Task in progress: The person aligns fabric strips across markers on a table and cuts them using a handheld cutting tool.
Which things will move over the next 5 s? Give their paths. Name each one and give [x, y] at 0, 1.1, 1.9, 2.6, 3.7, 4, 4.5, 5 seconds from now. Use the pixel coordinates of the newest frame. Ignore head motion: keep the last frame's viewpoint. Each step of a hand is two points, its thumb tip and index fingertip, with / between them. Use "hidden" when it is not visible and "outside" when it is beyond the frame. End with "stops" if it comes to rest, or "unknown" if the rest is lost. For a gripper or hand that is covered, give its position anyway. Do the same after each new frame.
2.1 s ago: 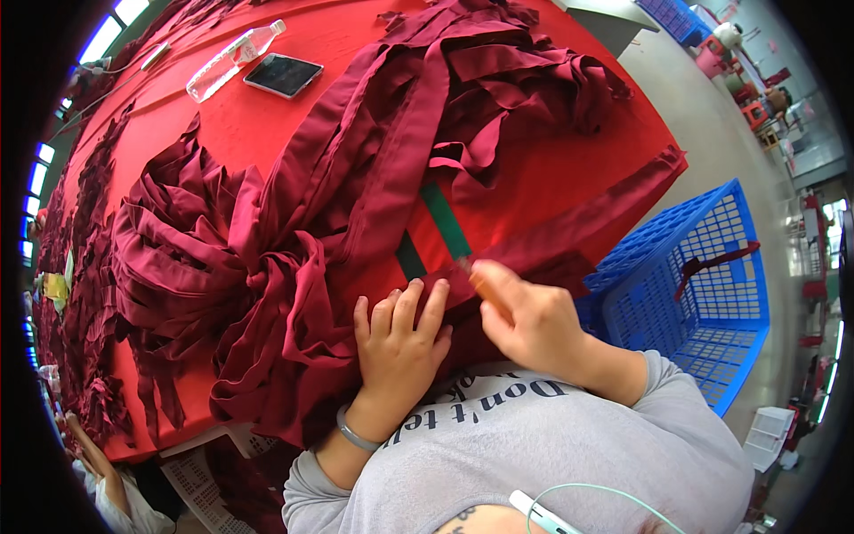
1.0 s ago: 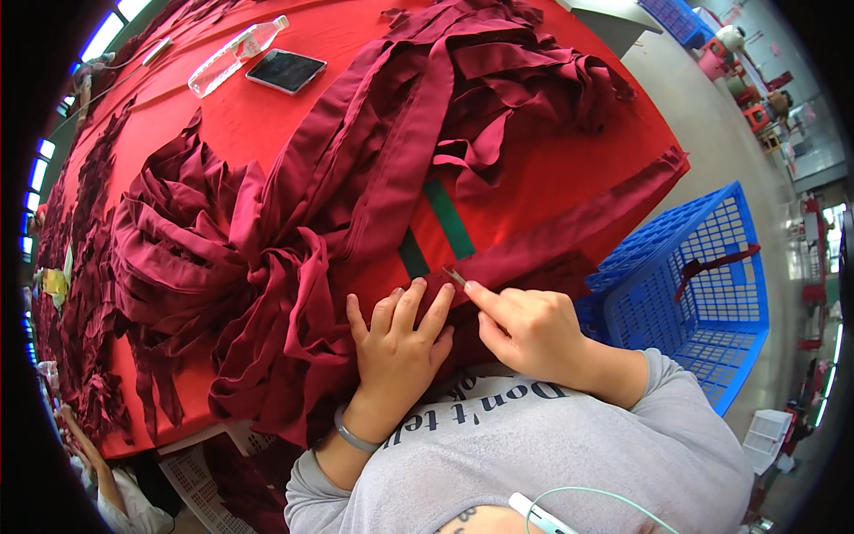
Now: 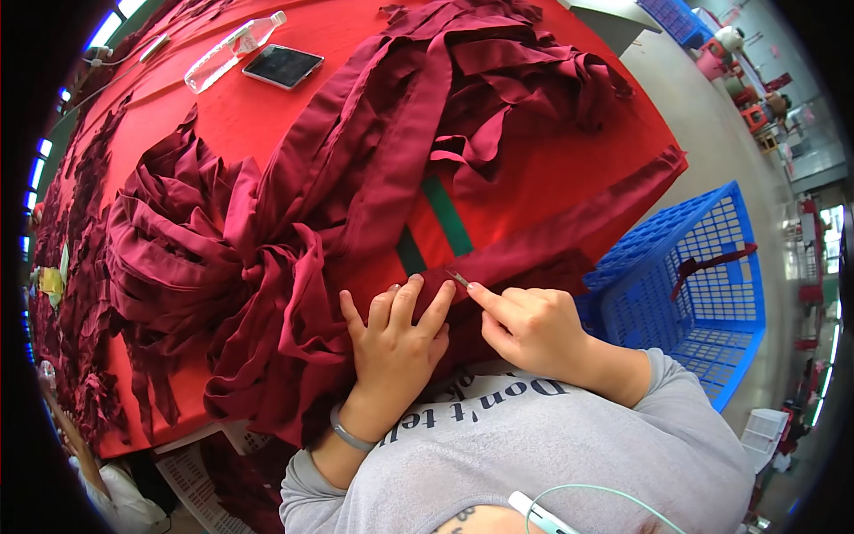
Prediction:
orange-handled seam ripper: [463, 282] [466, 261] [433, 273] [532, 255] [540, 212] [685, 162] [627, 191] [544, 232]
maroon fabric strip: [531, 246] [530, 245] [549, 238] [393, 373] hidden hidden hidden hidden
maroon fabric strip: hidden hidden hidden hidden [472, 191] [525, 226] [537, 237] [539, 240]
left hand: [440, 327]/[449, 287] [441, 327]/[451, 287] [435, 329]/[448, 288] [245, 410]/[244, 426] [377, 315]/[363, 303] [381, 324]/[357, 318] [377, 314]/[359, 289] [346, 322]/[359, 288]
right hand: [488, 318]/[474, 286] [490, 299]/[478, 266] [454, 272]/[452, 265] [493, 247]/[528, 252] [545, 172]/[504, 162] [700, 137]/[683, 114] [690, 153]/[688, 146] [703, 159]/[700, 163]

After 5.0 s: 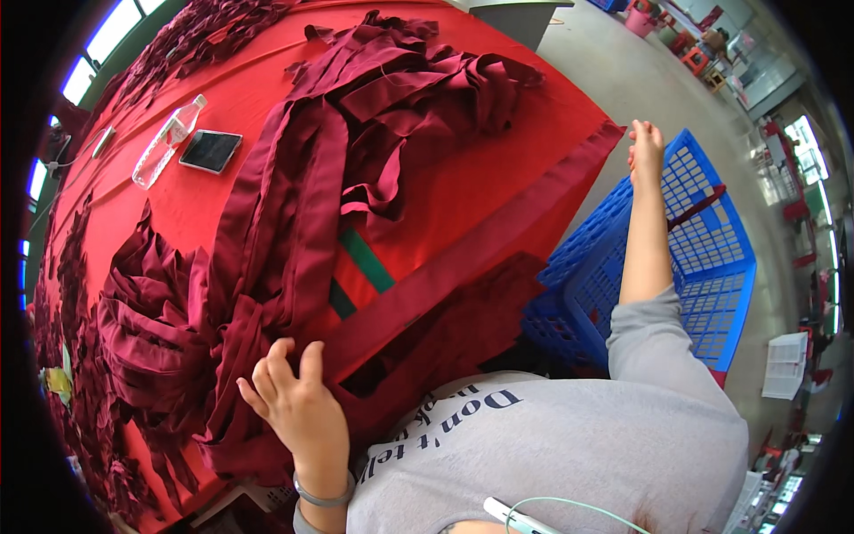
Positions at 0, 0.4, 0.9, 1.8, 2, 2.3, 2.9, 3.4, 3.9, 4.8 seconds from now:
orange-handled seam ripper: [461, 254] [400, 307] [418, 255] [393, 310] [398, 303] [396, 285] [400, 320] [401, 317] [389, 287] [404, 309]
maroon fabric strip: [467, 259] [461, 259] [469, 252] [456, 268] [454, 267] [461, 263] [455, 268] [454, 269] [473, 249] [451, 269]
left hand: [309, 376]/[311, 345] [388, 365]/[385, 326] [390, 367]/[390, 323] [394, 369]/[393, 323] [392, 369]/[394, 323] [392, 368]/[395, 322] [391, 371]/[393, 323] [391, 371]/[394, 323] [391, 370]/[394, 324] [393, 363]/[393, 317]
right hand: [634, 119]/[634, 124] [432, 340]/[409, 312] [426, 294]/[419, 266] [419, 342]/[401, 318] [425, 334]/[409, 310] [421, 316]/[406, 293] [427, 342]/[410, 321] [432, 339]/[411, 318] [409, 301]/[396, 286] [437, 339]/[412, 309]

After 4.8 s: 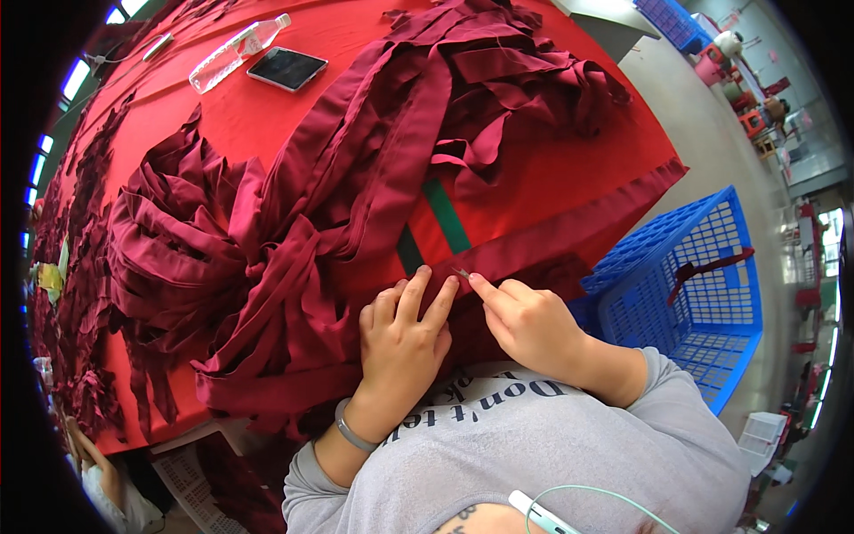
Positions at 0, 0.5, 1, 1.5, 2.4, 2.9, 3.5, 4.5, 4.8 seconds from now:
orange-handled seam ripper: [466, 275] [490, 263] [492, 292] [515, 277] [488, 301] [515, 275] [550, 278] [688, 183] [655, 197]
maroon fabric strip: [523, 247] [539, 235] [535, 248] [549, 243] [539, 253] [475, 343] hidden hidden hidden
maroon fabric strip: hidden hidden hidden hidden hidden hidden [404, 157] [530, 245] [523, 243]
left hand: [437, 328]/[455, 279] [433, 297]/[427, 259] [458, 316]/[455, 303] [461, 326]/[455, 318] [471, 322]/[468, 307] [426, 388]/[410, 387] [360, 250]/[342, 240] [388, 311]/[361, 314] [378, 311]/[357, 310]
right hand: [490, 313]/[475, 277] [491, 281]/[492, 265] [482, 297]/[484, 288] [506, 283]/[505, 274] [486, 309]/[485, 300] [506, 283]/[519, 286] [514, 274]/[520, 281] [694, 143]/[683, 131] [676, 155]/[677, 154]

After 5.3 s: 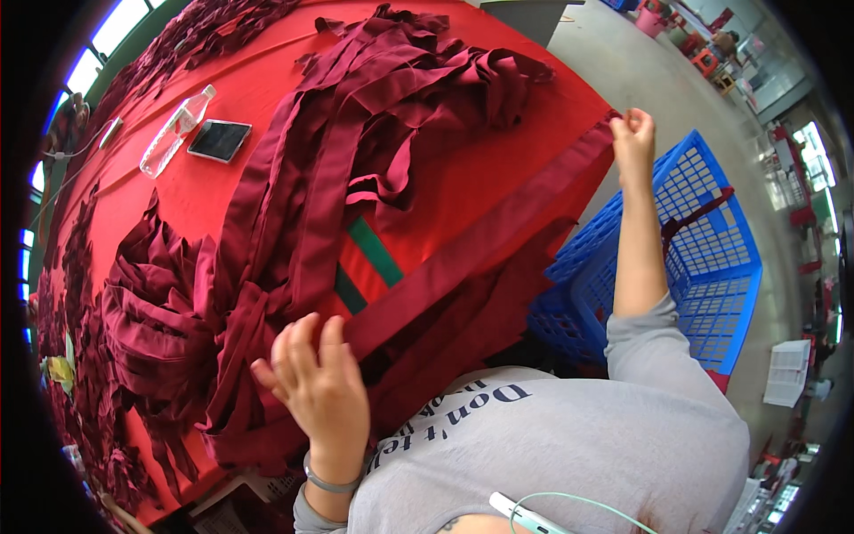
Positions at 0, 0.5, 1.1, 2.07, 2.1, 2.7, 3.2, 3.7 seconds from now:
orange-handled seam ripper: [512, 229] [410, 300] [414, 304] [406, 269] [405, 279] [406, 310] [409, 308] [418, 312]
maroon fabric strip: [474, 248] [468, 254] [466, 255] [467, 254] [466, 254] [463, 259] stops
left hand: [340, 349]/[332, 320] [395, 359]/[383, 321] [418, 356]/[403, 312] [414, 355]/[391, 313] [413, 355]/[392, 313] [413, 358]/[400, 315] stops
right hand: [616, 116]/[630, 110] [432, 337]/[418, 301] [436, 336]/[421, 310] [419, 312]/[409, 284] [422, 311]/[411, 283] [430, 338]/[413, 315] [434, 336]/[419, 314] [418, 326]/[410, 304]

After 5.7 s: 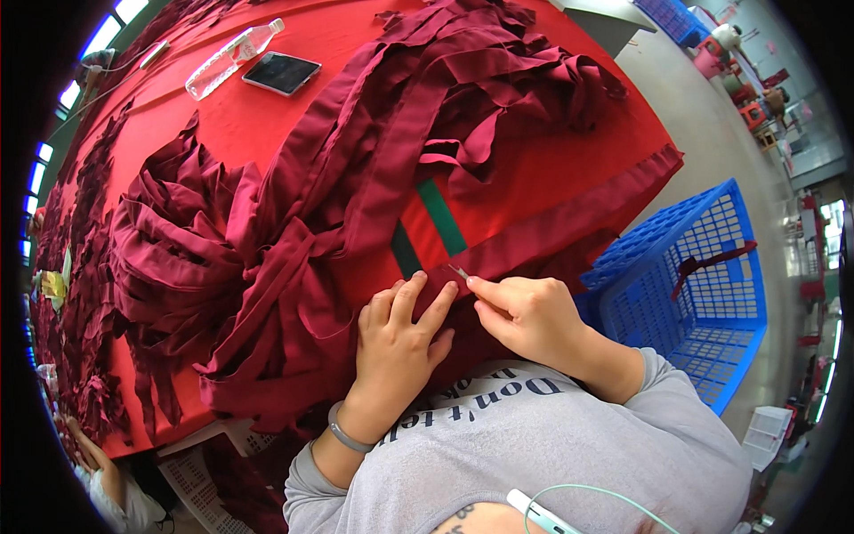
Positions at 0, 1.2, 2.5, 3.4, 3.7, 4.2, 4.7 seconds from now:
orange-handled seam ripper: [464, 275] [495, 271] [507, 275] [548, 272] [496, 238] [649, 161] hidden
maroon fabric strip: hidden [532, 237] [556, 237] hidden hidden hidden hidden
maroon fabric strip: hidden hidden hidden [397, 150] [438, 174] [513, 232] [523, 230]
right hand: [483, 305]/[473, 281] [486, 291]/[485, 278] [491, 274]/[496, 264] [514, 268]/[526, 283] [467, 246]/[438, 246] [658, 131]/[635, 120] [687, 118]/[685, 119]

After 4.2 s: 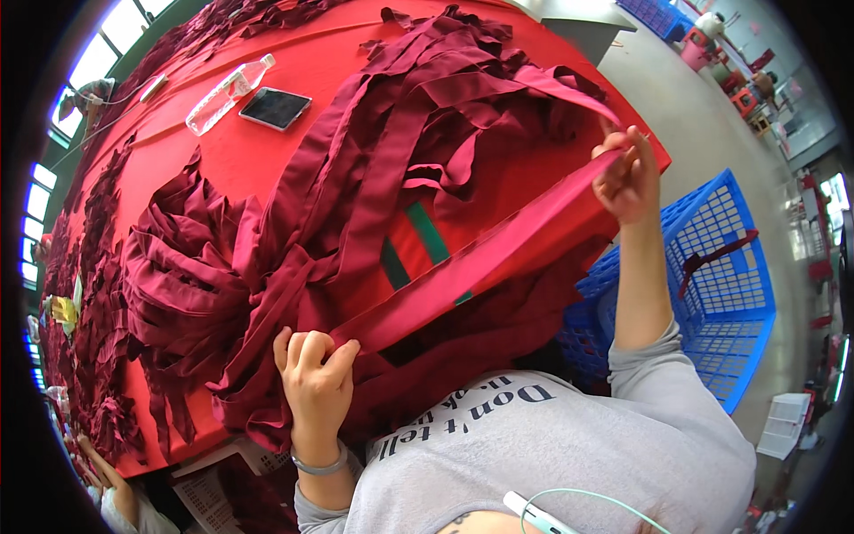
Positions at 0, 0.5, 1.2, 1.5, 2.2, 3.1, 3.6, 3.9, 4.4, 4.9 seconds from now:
orange-handled seam ripper: [627, 163] hidden hidden hidden [456, 285] [439, 294] [443, 293] [447, 293] [450, 280] [470, 284]
maroon fabric strip: [494, 247] [509, 244] [499, 250] [513, 248] [507, 254] stops
left hand: [345, 354]/[355, 347] [345, 353]/[354, 341] [350, 352]/[347, 346] [346, 344]/[352, 331] [445, 338]/[435, 297] [443, 340]/[427, 298] [442, 342]/[436, 299] [442, 342]/[438, 300] stops
right hand: [632, 132]/[609, 124] [669, 113]/[666, 115] [636, 140]/[644, 141] [673, 155]/[677, 161] [473, 319]/[467, 294] [460, 325]/[452, 303] [462, 323]/[454, 301] [466, 321]/[458, 301] [468, 310]/[461, 289] [465, 294]/[466, 271]

